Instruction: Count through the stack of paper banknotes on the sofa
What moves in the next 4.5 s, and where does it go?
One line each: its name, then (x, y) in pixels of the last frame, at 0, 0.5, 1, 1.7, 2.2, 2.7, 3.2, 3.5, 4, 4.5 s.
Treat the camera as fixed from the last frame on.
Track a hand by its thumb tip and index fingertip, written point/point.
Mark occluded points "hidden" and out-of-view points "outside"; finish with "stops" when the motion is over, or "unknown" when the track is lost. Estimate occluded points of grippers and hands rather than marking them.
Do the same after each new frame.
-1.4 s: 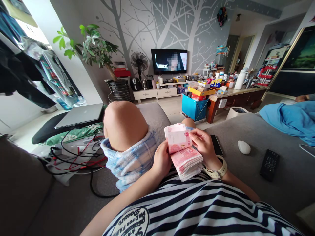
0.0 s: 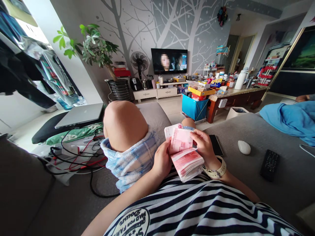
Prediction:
stack of pink banknotes: (184, 152) (183, 152) (184, 153) (185, 155) (185, 155) (185, 154) (183, 162) (180, 161) (175, 140) (179, 134)
left hand: (172, 140)/(175, 140) (171, 141)/(174, 144) (172, 140)/(174, 143) (176, 140)/(179, 142) (174, 140)/(174, 144) (168, 137)/(178, 143) (163, 136)/(176, 139) (161, 134)/(175, 137) (161, 131)/(176, 134) (181, 145)/(182, 141)
right hand: (190, 133)/(193, 142) (190, 134)/(193, 143) (191, 135)/(191, 143) (186, 133)/(187, 139) (187, 133)/(188, 140) (187, 133)/(188, 139) (191, 141)/(185, 147) (192, 148)/(183, 150) (181, 147)/(175, 137) (183, 136)/(181, 132)

